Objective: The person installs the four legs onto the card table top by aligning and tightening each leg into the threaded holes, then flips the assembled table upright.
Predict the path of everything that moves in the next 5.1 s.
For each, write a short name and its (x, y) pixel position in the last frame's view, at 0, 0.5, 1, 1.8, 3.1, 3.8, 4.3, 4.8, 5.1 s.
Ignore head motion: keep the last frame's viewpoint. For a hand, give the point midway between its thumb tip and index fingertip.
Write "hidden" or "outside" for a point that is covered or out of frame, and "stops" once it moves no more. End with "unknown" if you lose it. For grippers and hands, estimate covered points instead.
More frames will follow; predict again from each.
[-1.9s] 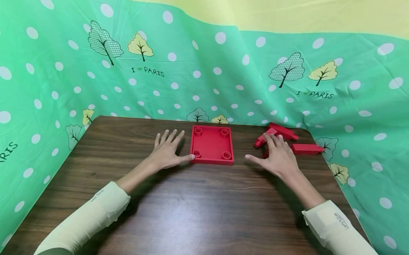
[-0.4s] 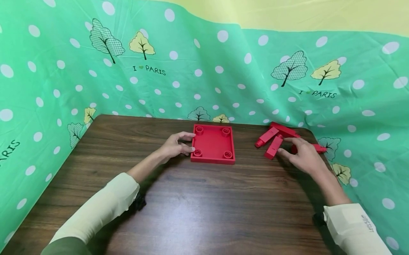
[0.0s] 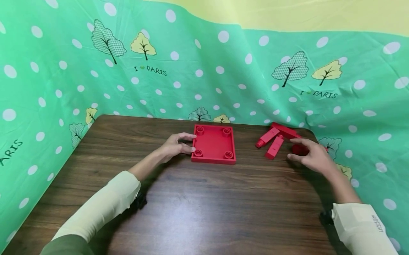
red table leg: (302, 149) (307, 149) (305, 149) (293, 144) (264, 131) (252, 132) (246, 126) (233, 122) (226, 122)
right hand: (297, 148) (307, 150) (307, 149) (294, 144) (271, 124) (262, 120) (256, 114) (243, 111) (234, 110)

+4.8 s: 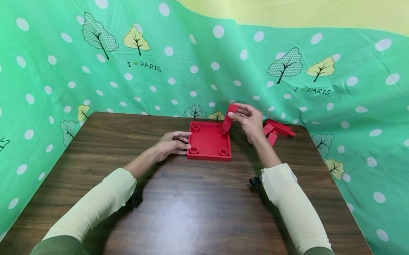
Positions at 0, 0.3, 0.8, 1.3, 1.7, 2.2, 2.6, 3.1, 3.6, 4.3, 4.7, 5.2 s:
red table leg: (229, 119) (221, 119) (209, 116) (202, 115) (199, 116) (197, 116) stops
right hand: (238, 108) (229, 107) (217, 106) (211, 105) (207, 106) (203, 107) stops

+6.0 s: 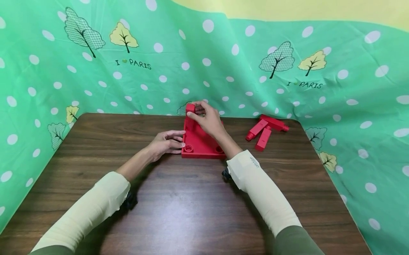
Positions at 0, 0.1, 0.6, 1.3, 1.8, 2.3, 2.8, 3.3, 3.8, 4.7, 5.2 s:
red table leg: (274, 123) (274, 123) (274, 123) (274, 123) (275, 123) (275, 122) (280, 126) (289, 131) (288, 132) (287, 130) (280, 126)
right hand: (195, 108) (198, 109) (222, 114) (253, 115) (269, 119) (279, 122) (284, 126) (289, 133) (293, 129) (293, 129) (287, 125)

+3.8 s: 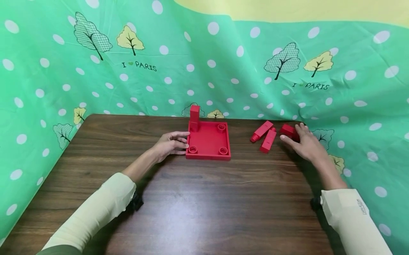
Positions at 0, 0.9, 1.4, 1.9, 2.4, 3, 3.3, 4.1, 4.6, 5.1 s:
red table leg: (293, 133) (292, 132) (285, 127) (282, 125) (270, 121) (252, 118) (247, 119) (229, 114) (224, 117) (222, 117)
right hand: (298, 130) (298, 131) (292, 127) (288, 121) (275, 113) (261, 109) (255, 108) (240, 101) (233, 104) (229, 105)

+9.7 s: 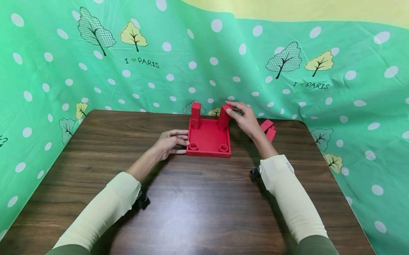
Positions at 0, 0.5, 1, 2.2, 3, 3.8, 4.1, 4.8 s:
red table leg: (271, 134) (271, 134) (271, 134) (271, 134) (271, 134) (271, 134) (266, 142) (267, 139)
right hand: (232, 106) (232, 107) (233, 108) (233, 109) (250, 114) (265, 127) (271, 134) (274, 139)

